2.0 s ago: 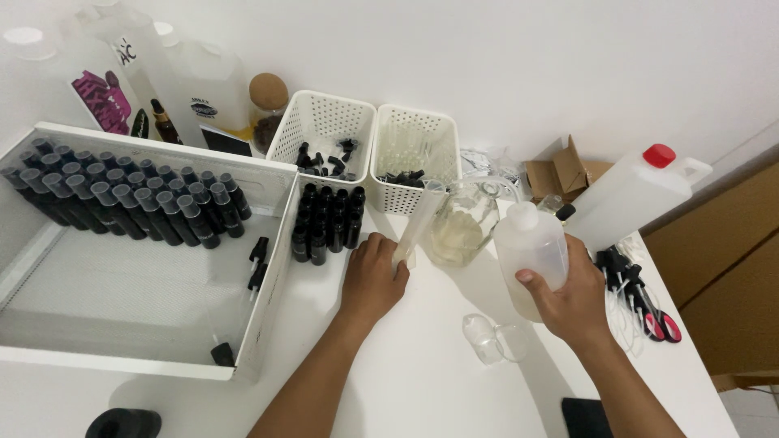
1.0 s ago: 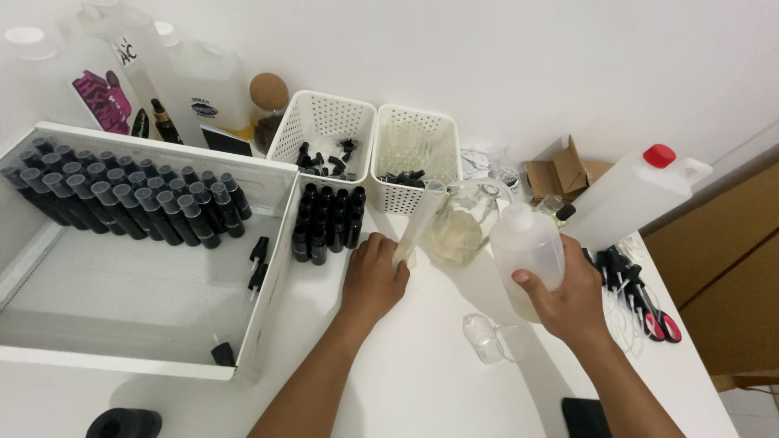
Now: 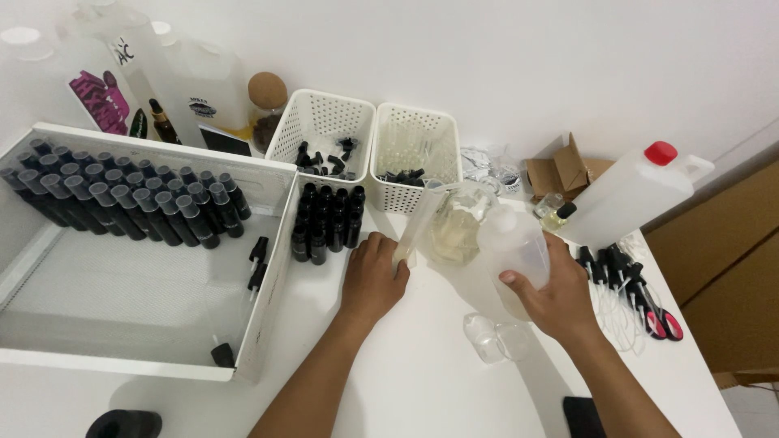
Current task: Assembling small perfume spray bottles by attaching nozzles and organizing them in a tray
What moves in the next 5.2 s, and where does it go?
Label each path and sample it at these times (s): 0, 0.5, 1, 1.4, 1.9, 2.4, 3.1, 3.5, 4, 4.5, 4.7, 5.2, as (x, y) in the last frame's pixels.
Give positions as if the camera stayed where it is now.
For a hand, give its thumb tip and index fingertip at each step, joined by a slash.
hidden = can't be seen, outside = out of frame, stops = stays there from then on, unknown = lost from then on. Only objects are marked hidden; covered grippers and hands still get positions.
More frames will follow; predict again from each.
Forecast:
translucent squeeze wash bottle: (514, 258) (531, 229) (508, 221) stops
clear plastic graduated cylinder: (417, 223) (417, 223) (417, 223) (417, 223) (417, 223) (460, 230) (467, 233) (460, 231) stops
small glass beaker: (503, 342) (503, 342) (503, 342) (499, 312) (380, 244) (389, 238) (401, 238) stops
left hand: (400, 262)/(395, 251) (391, 260)/(391, 229) (384, 241)/(383, 227) (417, 279)/(412, 247) (409, 261)/(371, 223) (399, 254)/(374, 226) (417, 257)/(393, 226) stops
right hand: (500, 272)/(534, 233) (523, 239)/(546, 221) (555, 271)/(554, 252) (484, 337)/(484, 287) (433, 221)/(460, 183) (479, 220)/(473, 196) (480, 236)/(460, 227) (462, 231)/(453, 220) (459, 232)/(451, 222) stops

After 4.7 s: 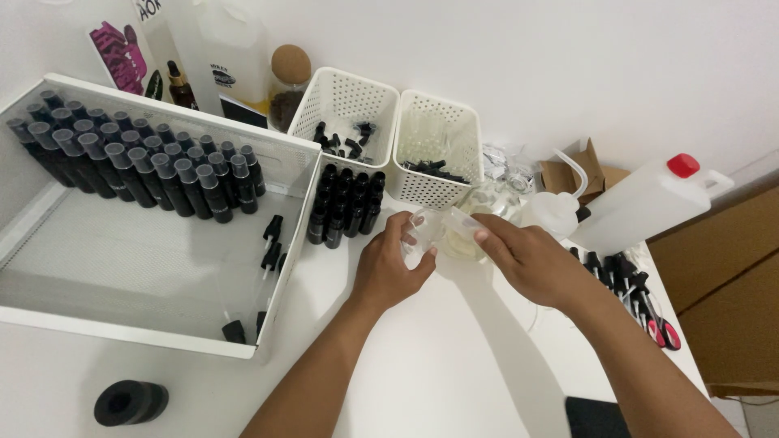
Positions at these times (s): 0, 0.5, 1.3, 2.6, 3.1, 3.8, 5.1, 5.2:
clear plastic graduated cylinder: (480, 229) (479, 229) (485, 225) (503, 196) (491, 202) (466, 226) (479, 224) (472, 218)
right hand: (482, 229)/(470, 222) (482, 232)/(470, 221) (489, 223)/(475, 214) (514, 199)/(495, 188) (503, 206)/(487, 200) (472, 225)/(471, 222) (476, 215)/(474, 210) (468, 217)/(473, 202)

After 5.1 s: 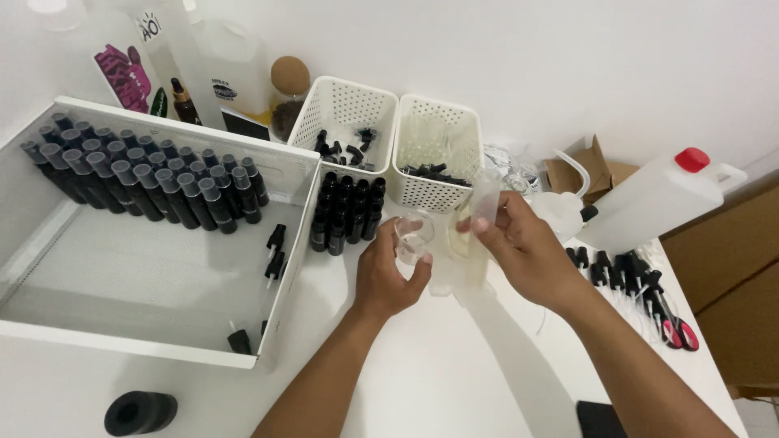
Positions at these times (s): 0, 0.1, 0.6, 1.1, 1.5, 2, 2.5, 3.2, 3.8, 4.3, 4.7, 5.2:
clear plastic graduated cylinder: (480, 229) (473, 223) (456, 208) (451, 190) stops
small glass beaker: (413, 236) (411, 239) (410, 239) (431, 249) (482, 248) (508, 247) (516, 243) (506, 246) (490, 257) (517, 244) (562, 193) (513, 153)
small black perfume bottle: (336, 237) (336, 237) (336, 237) (336, 237) (336, 237) hidden hidden (401, 247) (415, 252) (410, 216) (421, 159) (431, 170)
left hand: (428, 257)/(406, 223) (425, 258)/(403, 222) (427, 256)/(403, 221) (444, 268)/(421, 228) (426, 256)/(417, 226) (352, 222)/(342, 200) (344, 232)/(334, 224) (406, 253)/(401, 250) (435, 259)/(424, 233) (414, 221)/(417, 195) (423, 176)/(417, 117) (431, 181)/(431, 144)
right hand: (475, 220)/(474, 215) (468, 223)/(473, 207) (455, 200)/(475, 182) (424, 272)/(454, 226) (467, 259)/(493, 232) (495, 266)/(518, 233) (505, 262)/(528, 227) (495, 268)/(512, 230) (486, 275)/(499, 234) (520, 264)/(523, 217) (571, 212)/(583, 156) (520, 174)/(526, 123)

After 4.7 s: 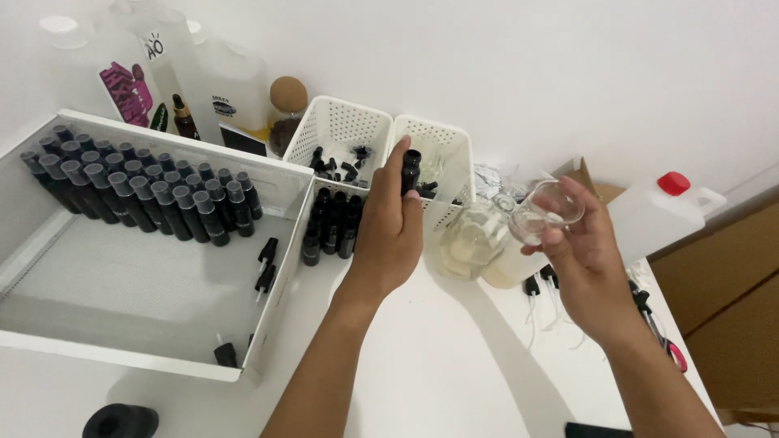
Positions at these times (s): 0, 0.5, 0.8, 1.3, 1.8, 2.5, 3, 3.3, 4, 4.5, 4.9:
small glass beaker: (545, 212) (497, 173) (477, 168) (465, 166) (458, 160) (446, 152) (441, 149) stops
small black perfume bottle: (409, 176) (419, 187) (432, 192) (428, 191) (422, 191) (414, 187) stops
left hand: (410, 193)/(405, 136) (419, 197)/(419, 163) (430, 202)/(432, 167) (424, 205)/(429, 171) (420, 203)/(424, 171) (415, 198)/(415, 164) stops
right hand: (553, 230)/(565, 177) (503, 193)/(509, 144) (481, 181)/(484, 135) (476, 184)/(473, 139) (470, 179)/(460, 131) (459, 171)/(448, 124) stops

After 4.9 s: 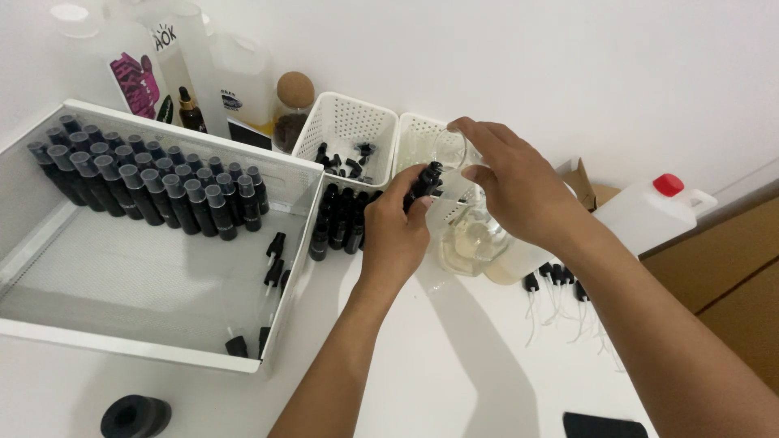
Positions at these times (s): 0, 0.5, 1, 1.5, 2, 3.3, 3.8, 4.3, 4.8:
small glass beaker: (452, 150) (449, 149) (448, 148) (445, 148) (439, 149) (440, 146) (513, 234) (513, 349) (511, 349)
small black perfume bottle: (422, 185) (421, 185) (421, 185) (418, 185) (418, 185) (416, 186) (410, 173) (398, 166) (395, 168)
left hand: (425, 194)/(426, 161) (422, 194)/(424, 163) (421, 194)/(423, 162) (420, 195)/(422, 162) (419, 194)/(420, 163) (415, 201)/(422, 168) (411, 185)/(410, 156) (402, 185)/(393, 151) (400, 186)/(386, 155)
right hand: (468, 171)/(456, 123) (466, 170)/(452, 122) (465, 168)/(451, 120) (464, 167)/(450, 123) (461, 164)/(446, 123) (504, 171)/(425, 136) (497, 259)/(542, 211) (500, 371)/(517, 329) (530, 301)/(535, 286)

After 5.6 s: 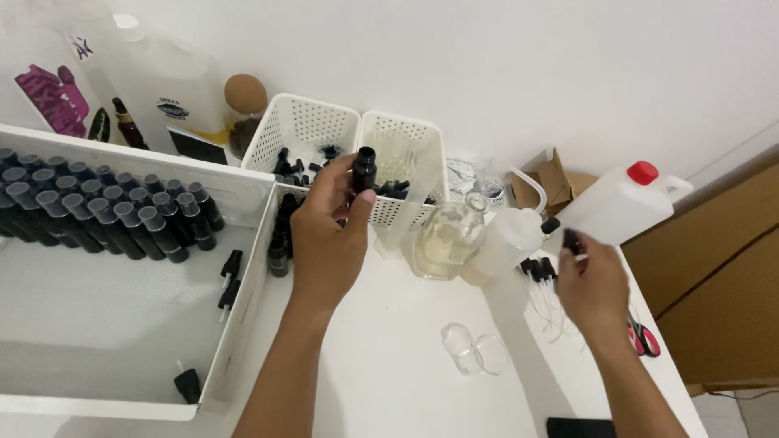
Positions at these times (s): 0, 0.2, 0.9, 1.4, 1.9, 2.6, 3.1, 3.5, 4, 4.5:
small black perfume bottle: (363, 174) (377, 182) (395, 190) (389, 192) (387, 190) (381, 202) (382, 200) (373, 200) (379, 221) (383, 204)
black spray nozzle with dip tube: (571, 242) (653, 207) (482, 189) (414, 169) (417, 167) (405, 172) (408, 167) (398, 164) (386, 173) (387, 166)
left hand: (367, 194)/(355, 159) (381, 201)/(377, 163) (392, 204)/(399, 166) (381, 209)/(399, 172) (400, 195)/(395, 171) (388, 195)/(402, 190) (389, 195)/(403, 191) (386, 187)/(395, 181) (367, 184)/(395, 204) (398, 215)/(407, 212)
right hand: (563, 254)/(573, 238) (635, 211)/(673, 199) (476, 203)/(496, 177) (409, 176)/(418, 178) (379, 157)/(427, 200) (397, 175)/(392, 177) (390, 171)/(398, 174) (370, 162)/(399, 166) (383, 184)/(374, 169) (389, 174)/(369, 175)

